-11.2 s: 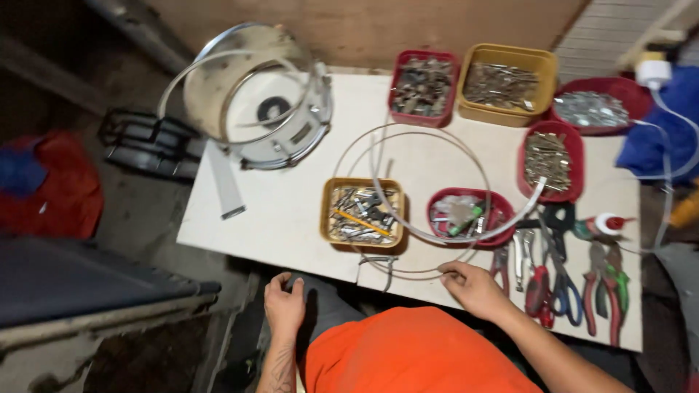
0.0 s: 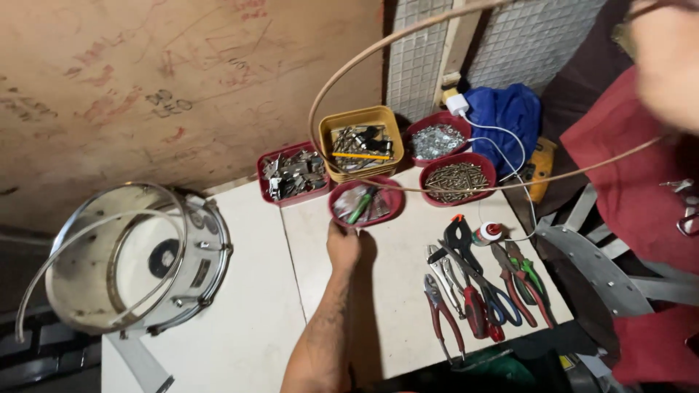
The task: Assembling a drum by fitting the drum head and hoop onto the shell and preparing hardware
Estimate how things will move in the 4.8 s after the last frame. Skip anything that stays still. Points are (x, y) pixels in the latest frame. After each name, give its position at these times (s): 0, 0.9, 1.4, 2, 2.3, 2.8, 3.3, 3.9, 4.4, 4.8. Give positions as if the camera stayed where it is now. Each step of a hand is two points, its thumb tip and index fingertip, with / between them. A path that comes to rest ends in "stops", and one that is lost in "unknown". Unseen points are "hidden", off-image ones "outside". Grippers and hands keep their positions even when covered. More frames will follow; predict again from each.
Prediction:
thin brown wire hoop: (481, 93) (302, 306) (315, 294) (314, 299) (314, 299) (314, 299) (310, 292) (176, 304) outside (73, 259)
curved silver rim strip: hidden (316, 335) (339, 334) (347, 336) (347, 336) (347, 336) (349, 343) (201, 257) outside (162, 293)
small metal T-shaped tool: hidden (330, 384) (330, 384) (330, 384) (330, 384) (330, 384) (330, 384) (331, 380) (325, 368) (331, 357)
left hand: (352, 229)/(345, 217) (264, 374)/(268, 369) (296, 372)/(293, 370) outside outside outside (364, 344)/(359, 338) (188, 304)/(186, 276) outside (142, 314)/(144, 294)
right hand: (637, 23)/(653, 31) (332, 368)/(311, 345) (341, 377)/(327, 356) (377, 348)/(368, 331) (388, 340)/(380, 327) (378, 350)/(359, 336) (426, 392)/(417, 379) outside/(345, 376) (340, 383)/(354, 378) (350, 372)/(363, 371)

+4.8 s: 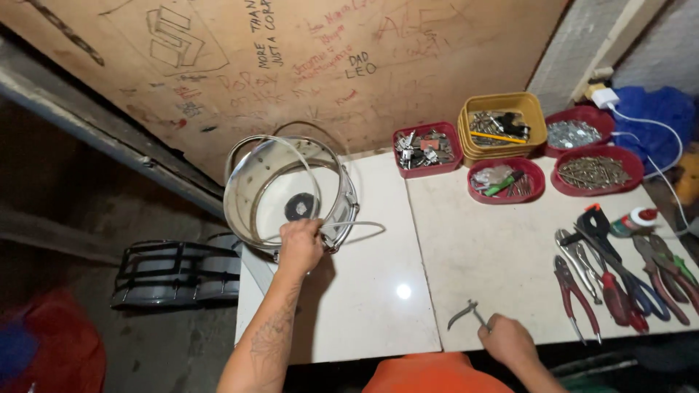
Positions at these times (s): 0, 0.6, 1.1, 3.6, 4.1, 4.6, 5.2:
curved silver rim strip: (333, 224) (335, 223) (359, 176) hidden hidden hidden hidden
small metal T-shaped tool: (470, 310) (510, 279) (518, 279) hidden hidden hidden hidden
left hand: (318, 237)/(321, 221) (315, 242)/(310, 231) (388, 224)/(370, 190) unknown
right hand: (484, 330)/(493, 334) (515, 311)/(524, 309) (553, 358)/(554, 356) unknown

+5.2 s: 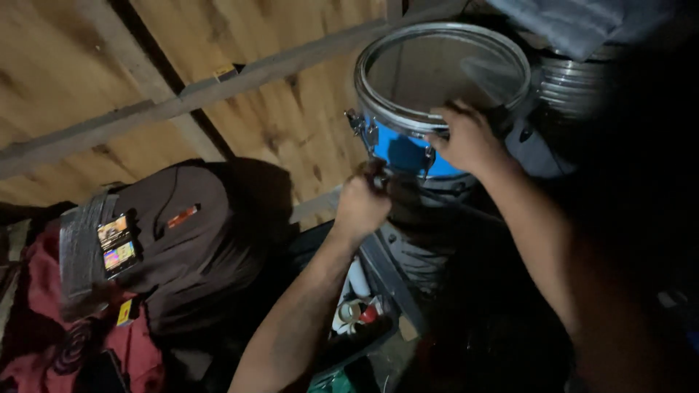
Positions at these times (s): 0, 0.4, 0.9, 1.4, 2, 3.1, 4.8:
clear plastic drum head: (439, 79) (439, 79) (439, 78) (440, 77) (436, 80) (418, 91) (297, 331)
left hand: (394, 179)/(381, 182) (399, 161)/(402, 129) (393, 142)/(395, 129) (406, 142)/(407, 138) (408, 148)/(409, 150) (391, 161)/(392, 157) outside
right hand: (428, 137)/(432, 110) (430, 129)/(432, 108) (431, 133)/(426, 112) (432, 131)/(424, 126) (428, 142)/(425, 130) (431, 112)/(430, 111) (426, 141)/(433, 125)

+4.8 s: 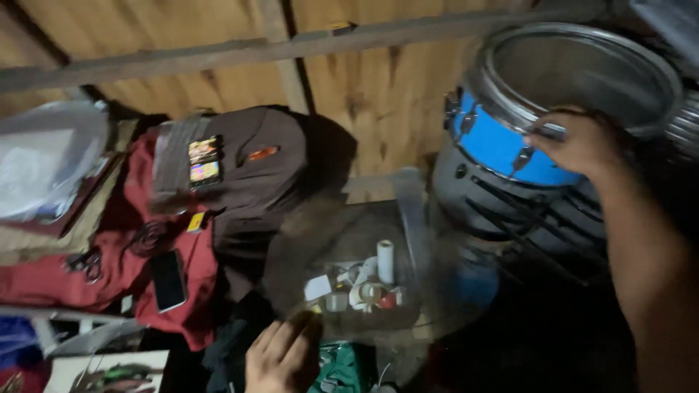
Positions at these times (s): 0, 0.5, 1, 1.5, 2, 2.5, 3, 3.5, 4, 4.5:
clear plastic drum head: (377, 273) outside outside outside outside outside outside outside outside outside
left hand: (310, 341)/(317, 326) outside unknown

